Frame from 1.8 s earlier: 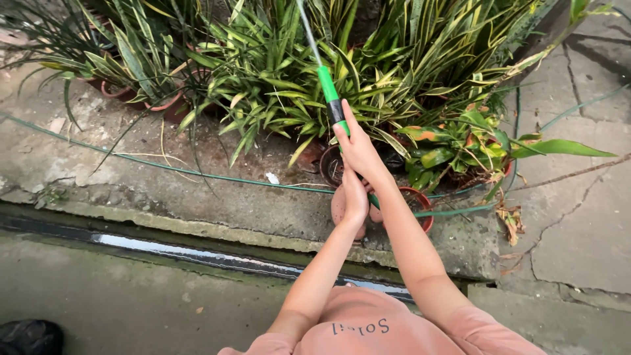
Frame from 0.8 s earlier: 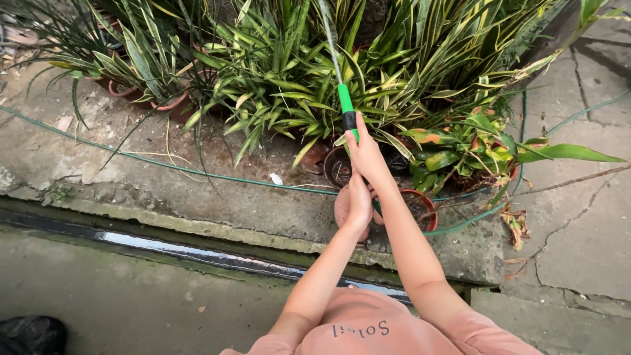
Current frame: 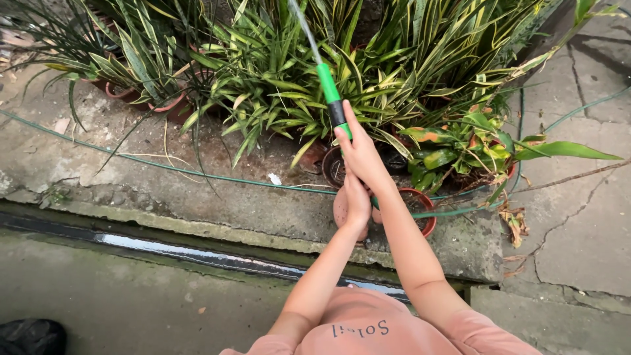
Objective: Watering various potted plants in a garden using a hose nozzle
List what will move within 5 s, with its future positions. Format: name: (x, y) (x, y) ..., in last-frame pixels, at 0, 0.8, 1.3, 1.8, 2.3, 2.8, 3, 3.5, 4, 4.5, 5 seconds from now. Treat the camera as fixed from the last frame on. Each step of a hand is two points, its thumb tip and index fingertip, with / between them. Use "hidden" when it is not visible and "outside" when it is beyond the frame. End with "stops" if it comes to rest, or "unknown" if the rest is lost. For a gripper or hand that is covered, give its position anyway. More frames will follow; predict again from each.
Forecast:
green garden hose with spray nozzle: (335, 108) (356, 123) (359, 129) (367, 126) (380, 115) (342, 107) (337, 102) (341, 102) (352, 96) (353, 109) (365, 94)
left hand: (349, 160)/(361, 157) (357, 162)/(376, 174) (358, 169)/(377, 183) (365, 163)/(381, 179) (374, 156)/(388, 172) (353, 157)/(372, 174) (346, 160)/(363, 154) (352, 160)/(364, 154) (355, 158)/(368, 159) (362, 161)/(376, 166) (368, 156)/(382, 161)
right hand: (335, 131)/(344, 99) (352, 136)/(363, 117) (355, 144)/(357, 127) (365, 142)/(367, 126) (377, 131)/(382, 111) (341, 132)/(344, 103) (337, 128)/(339, 96) (338, 126)/(340, 95) (356, 118)/(357, 92) (353, 129)/(355, 105) (368, 120)/(370, 91)

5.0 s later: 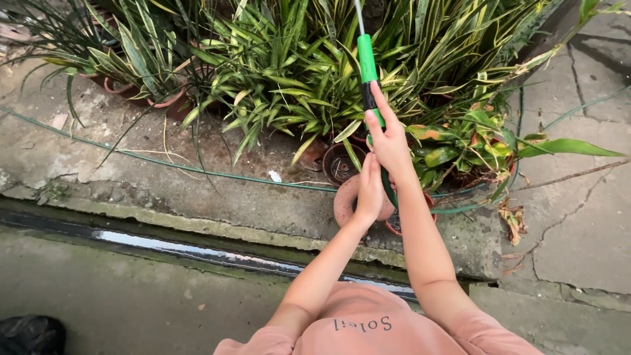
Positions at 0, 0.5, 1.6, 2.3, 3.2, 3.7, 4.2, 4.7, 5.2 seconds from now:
green garden hose with spray nozzle: (370, 89) (373, 66) outside (327, 33) (333, 39) (336, 32) (329, 7) outside (325, 95)
left hand: (372, 150)/(385, 156) (378, 142)/(391, 134) (361, 80)/(376, 79) (343, 99)/(360, 101) (349, 112)/(362, 106) (348, 111)/(363, 111) (342, 89)/(355, 79) (333, 75)/(342, 62) (326, 132)/(340, 141)
right hand: (372, 114)/(375, 85) (370, 93)/(377, 61) (354, 20)/outside (330, 51)/(326, 23) (336, 59)/(337, 28) (339, 57)/(339, 22) (332, 30)/outside (325, 15)/outside (322, 102)/(327, 83)

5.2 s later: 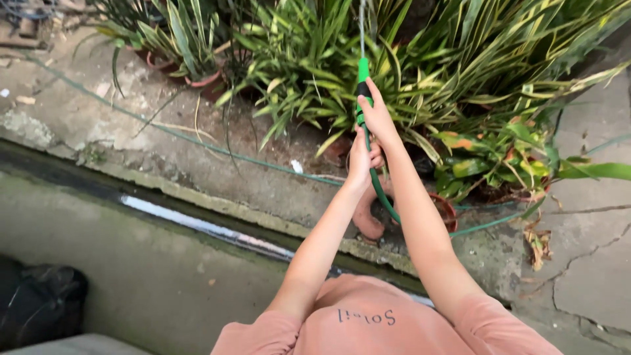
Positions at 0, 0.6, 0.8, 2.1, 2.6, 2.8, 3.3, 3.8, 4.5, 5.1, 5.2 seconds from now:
green garden hose with spray nozzle: (363, 91) (372, 141) (379, 135) (335, 95) (340, 93) stops
left hand: (359, 127)/(371, 138) (364, 172)/(370, 182) (369, 166)/(375, 177) (322, 139)/(331, 145) (332, 141)/(341, 148) (332, 140)/(341, 149) (333, 137)/(342, 144) (334, 138)/(342, 147) (335, 144)/(343, 151) stops
right hand: (358, 97)/(366, 79) (356, 159)/(366, 153) (366, 150)/(378, 144) (321, 106)/(342, 106) (326, 105)/(346, 103) (326, 105)/(346, 103) (329, 103)/(348, 102) (331, 106)/(349, 103) stops

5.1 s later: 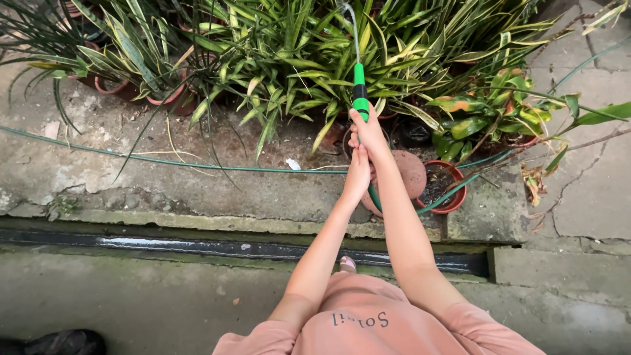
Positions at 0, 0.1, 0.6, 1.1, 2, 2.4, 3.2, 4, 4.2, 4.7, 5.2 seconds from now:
green garden hose with spray nozzle: (360, 92) (360, 91) (363, 90) (358, 88) (360, 89) (361, 90) (359, 90) (360, 90) (359, 91) (349, 133) (360, 132)
left hand: (365, 144)/(370, 149) (363, 145)/(370, 150) (365, 143)/(368, 144) (364, 143)/(367, 144) (363, 146)/(368, 146) (364, 148)/(369, 148) (363, 147)/(369, 148) (364, 147)/(369, 148) (362, 149)/(368, 150) (347, 171)/(359, 175) (353, 172)/(364, 180)
right hand: (350, 109)/(364, 100) (351, 108)/(365, 100) (353, 108)/(369, 99) (349, 108)/(365, 97) (350, 109)/(366, 98) (350, 110)/(367, 99) (349, 110)/(366, 100) (348, 110)/(365, 100) (348, 111)/(366, 101) (339, 148)/(356, 142) (350, 149)/(367, 142)

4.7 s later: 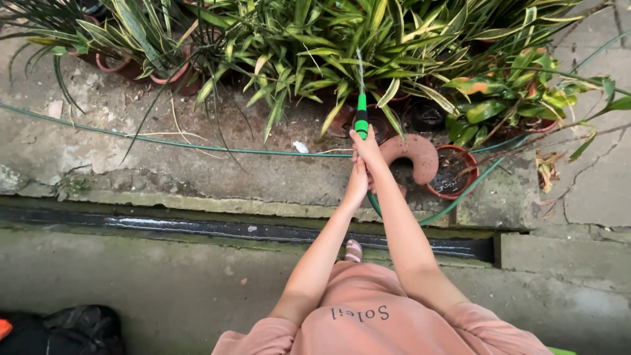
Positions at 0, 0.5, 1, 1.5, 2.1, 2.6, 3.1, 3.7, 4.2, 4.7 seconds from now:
green garden hose with spray nozzle: (362, 115) (374, 114) (368, 127) (378, 118) (356, 134) (347, 130) (375, 126) (380, 125) stops
left hand: (360, 155)/(371, 159) (366, 156)/(377, 164) (368, 165)/(378, 170) (372, 162)/(376, 160) (360, 169)/(373, 173) (348, 168)/(362, 172) (370, 168)/(382, 175) (378, 167)/(384, 168) stops
right hand: (351, 130)/(368, 124) (363, 132)/(380, 125) (359, 141)/(375, 133) (369, 135)/(385, 129) (349, 149)/(362, 141) (339, 147)/(356, 136) (362, 145)/(380, 135) (371, 144)/(388, 134) stops

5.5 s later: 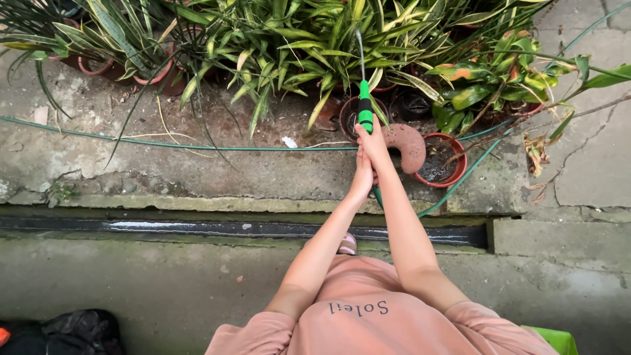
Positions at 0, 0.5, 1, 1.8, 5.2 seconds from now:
green garden hose with spray nozzle: (365, 106) (354, 127) (343, 133) (345, 133) (306, 129)
left hand: (366, 149)/(365, 145) (358, 166)/(365, 169) (346, 171)/(357, 175) (347, 169)/(360, 175) (314, 168)/(333, 171)
right hand: (356, 126)/(373, 115) (346, 142)/(358, 136) (335, 147)/(348, 139) (338, 147)/(351, 140) (301, 147)/(315, 134)

